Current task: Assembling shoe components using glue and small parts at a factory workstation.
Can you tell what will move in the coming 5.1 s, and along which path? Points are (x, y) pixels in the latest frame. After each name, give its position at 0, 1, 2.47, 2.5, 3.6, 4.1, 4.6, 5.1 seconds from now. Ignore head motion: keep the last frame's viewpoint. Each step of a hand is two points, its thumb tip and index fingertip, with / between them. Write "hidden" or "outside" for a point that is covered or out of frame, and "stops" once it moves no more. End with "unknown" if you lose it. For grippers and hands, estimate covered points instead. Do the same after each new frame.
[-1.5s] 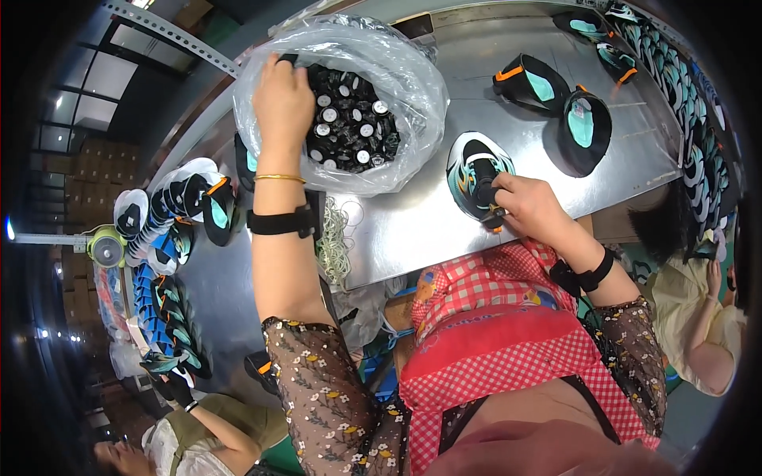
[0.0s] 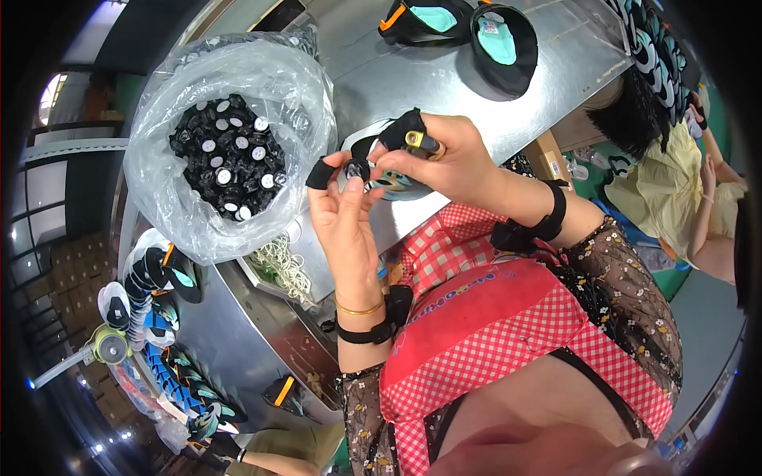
black, teal and white shoe upper: (391, 176) (391, 176) (380, 171) (378, 171) (427, 173) stops
small round black lacing dial: (355, 171) (360, 154) hidden hidden (401, 156) (398, 155) (393, 154) (409, 153)
black and yellow pliers: (426, 144) (412, 171) (447, 138) (448, 137) (459, 136) (436, 150) (440, 156) (452, 156)
white lighter with yellow button: (417, 139) (418, 161) hidden hidden (459, 130) (439, 144) (446, 153) (453, 149)
orange rubber bands: (437, 151) (431, 166) hidden hidden (472, 141) (456, 151) (457, 156) (459, 145)
left hand: (352, 177)/(338, 156) (366, 165)/(362, 148) (403, 163)/(380, 146) (414, 166)/(389, 148) (407, 161)/(391, 133) (401, 159)/(384, 128) (398, 160)/(377, 130) (414, 161)/(392, 130)
right hand: (383, 163)/(385, 147) (407, 174)/(426, 161) (421, 153)/(421, 136) (421, 152)/(418, 135) (432, 146)/(440, 130) (417, 167)/(415, 119) (422, 169)/(449, 143) (425, 164)/(439, 148)

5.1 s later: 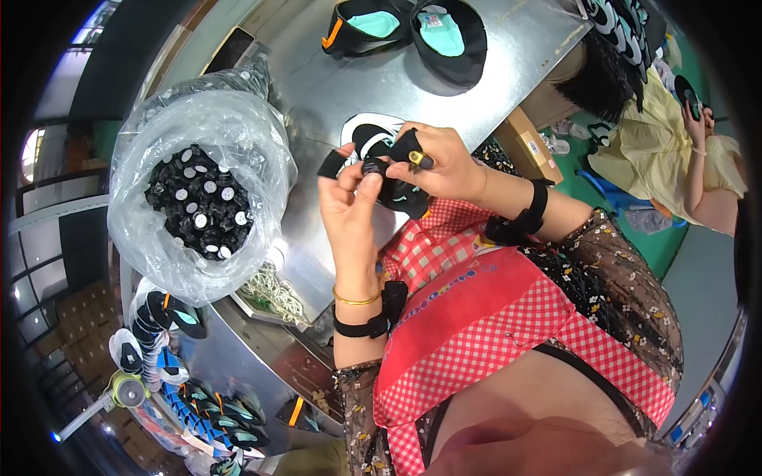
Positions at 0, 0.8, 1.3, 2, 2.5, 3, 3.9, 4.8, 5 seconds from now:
black and yellow pliers: (417, 163) (411, 135) (411, 133) (394, 140) (399, 128) (419, 104) (429, 148) (409, 148) (413, 133)
white lighter with yellow button: (417, 156) (411, 125) (415, 126) hidden hidden (426, 99) (437, 144) hidden hidden
orange rubber bands: (422, 150) (422, 130) hidden hidden hidden (439, 107) hidden hidden hidden
left hand: (378, 176)/(353, 146) (370, 145)/(372, 148) (365, 151)/(366, 148) (379, 153)/(376, 150) (387, 157)/(388, 154) (361, 147)/(374, 150) (375, 142)/(375, 145) (387, 147)/(385, 146) (392, 149)/(389, 146)
right hand: (390, 177)/(403, 157) (387, 145)/(410, 131) (390, 152)/(389, 145) (412, 144)/(419, 129) (417, 123)/(419, 113) (411, 105)/(427, 101) (416, 128)/(424, 122) (432, 142)/(426, 132) (435, 131)/(426, 120)

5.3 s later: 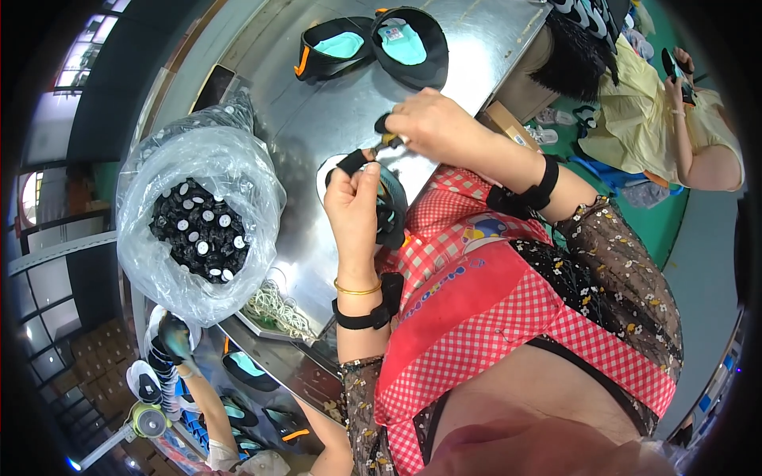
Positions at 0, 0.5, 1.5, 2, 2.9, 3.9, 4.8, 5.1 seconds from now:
black, teal and white shoe upper: (383, 200) (383, 200) (377, 175) stops
small round black lacing dial: hidden hidden (357, 170) (371, 175) stops
black and yellow pliers: (386, 143) (410, 126) (401, 143) (389, 169) (391, 169) (392, 174) (397, 174) (400, 171)
white lighter with yellow button: hidden (417, 121) (399, 136) (383, 164) (385, 164) (385, 167) (387, 166) (394, 165)
left hand: (374, 167)/(378, 162) (328, 157)/(342, 145) (349, 168)/(370, 182) (368, 177)/(386, 197) (373, 179)/(384, 199) (374, 182)/(388, 201) (374, 180)/(389, 201) (375, 179)/(393, 196)
right hand: (402, 131)/(400, 127) (412, 126)/(404, 114) (380, 164)/(375, 148) (382, 153)/(398, 155) (385, 156)/(402, 154) (387, 152)/(392, 160) (384, 147)/(392, 167) (386, 140)/(389, 171)

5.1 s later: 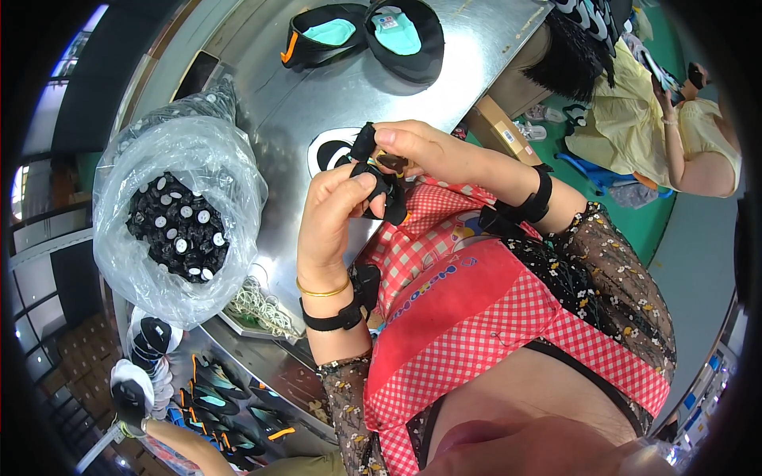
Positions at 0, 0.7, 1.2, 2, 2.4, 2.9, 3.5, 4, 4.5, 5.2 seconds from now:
black, teal and white shoe upper: (363, 173) (361, 176) (366, 174) (373, 190) (357, 186) (356, 136) (356, 136) (346, 186) (324, 179) (134, 353)
small round black lacing dial: (363, 171) (358, 171) (361, 170) (353, 154) (350, 148) hidden hidden (359, 160) (355, 179) hidden
black and yellow pliers: (391, 165) (389, 162) (389, 165) (402, 157) (395, 166) (344, 178) (380, 142) (380, 141) (387, 159) (390, 143)
white lighter with yellow button: (385, 159) (383, 154) (382, 160) hidden hidden (357, 172) (374, 137) (386, 137) (384, 152) (397, 147)
orange rubber bands: hidden hidden hidden hidden hidden hidden hidden hidden (406, 153) (370, 166)
left hand: (364, 174)/(383, 193) (362, 177)/(379, 192) (367, 175)/(383, 195) (364, 157)/(354, 152) (358, 153)/(344, 141) (305, 137)/(309, 130) (308, 172)/(311, 157) (342, 207)/(344, 185) (342, 220)/(342, 186) (174, 353)/(167, 333)
right hand: (377, 133)/(378, 165) (386, 133)/(369, 164) (374, 135)/(376, 162) (385, 162)/(389, 162) (381, 159)/(375, 157) (346, 205)/(363, 186) (362, 149)/(365, 123) (363, 159)/(359, 148) (364, 183)/(350, 160) (361, 165)/(333, 119)

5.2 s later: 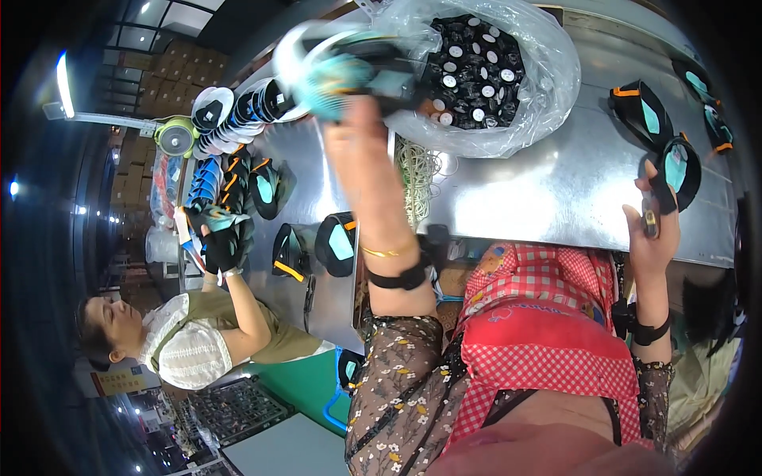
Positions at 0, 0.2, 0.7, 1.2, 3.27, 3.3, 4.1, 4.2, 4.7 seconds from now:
black, teal and white shoe upper: (345, 69) (316, 128) hidden hidden hidden hidden hidden hidden hidden
black and yellow pliers: (650, 217) (621, 215) (594, 208) (599, 178) (621, 208) (625, 210) (589, 178) stops
white lighter with yellow button: (650, 223) (631, 207) (592, 190) (579, 152) (622, 189) (626, 190) (585, 181) (584, 183) (595, 183)
orange rubber bands: (617, 210) (610, 205) (591, 192) hidden (621, 196) (625, 197) (585, 174) (585, 175) (597, 175)
left hand: (392, 113)/(395, 98) (468, 149)/(447, 135) (582, 179)/(584, 176) (593, 161)/(577, 150) (600, 170)/(594, 160) (603, 170)/(598, 160) (571, 151)/(584, 156) (573, 151)/(586, 157) (580, 149)/(595, 156)
right hand: (622, 205)/(648, 171) (621, 205)/(622, 167) (600, 198)/(596, 176) (601, 169)/(587, 169) (631, 189)/(617, 185) (633, 189)/(617, 183) (597, 188)/(594, 170) (597, 190)/(596, 176) (600, 190)/(604, 186)

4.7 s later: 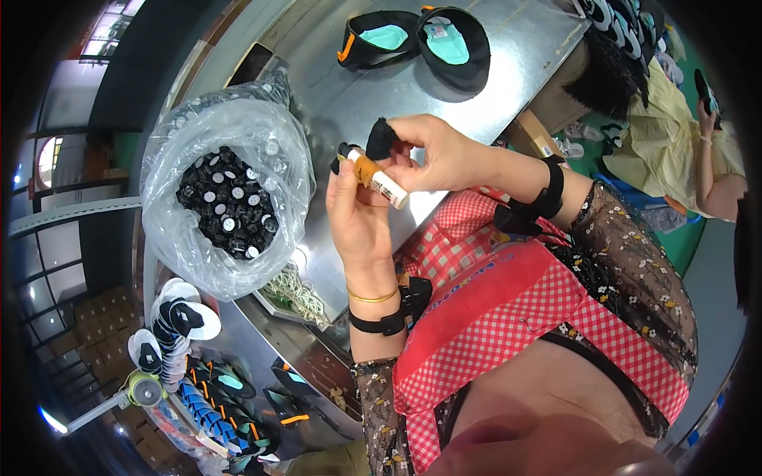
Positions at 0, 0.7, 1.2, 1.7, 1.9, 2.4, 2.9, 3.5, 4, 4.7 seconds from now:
white lighter with yellow button: (374, 176) (379, 141) (386, 157) (369, 142) (307, 137) (352, 249) (309, 261) (312, 273) stops
orange rubber bands: (367, 170) (383, 143) (390, 161) (387, 155) (465, 228) (418, 119) (405, 124) stops
left hand: (335, 168)/(354, 152) (338, 137)/(352, 135) (348, 141)/(370, 129) (327, 131)/(340, 130) (270, 137)/(288, 133) (346, 235)/(347, 239) (310, 263)/(303, 268) (483, 240)/(471, 230) (473, 219)/(465, 217) (472, 216)/(475, 207)
right hand: (383, 177)/(385, 165) (437, 131)/(426, 122) (403, 151)/(394, 136) (431, 183)/(424, 172) (461, 214)/(458, 206) (415, 112)/(417, 109) (441, 108)/(448, 101) (501, 226)/(501, 216) (490, 225)/(493, 219) (478, 218)/(483, 213)

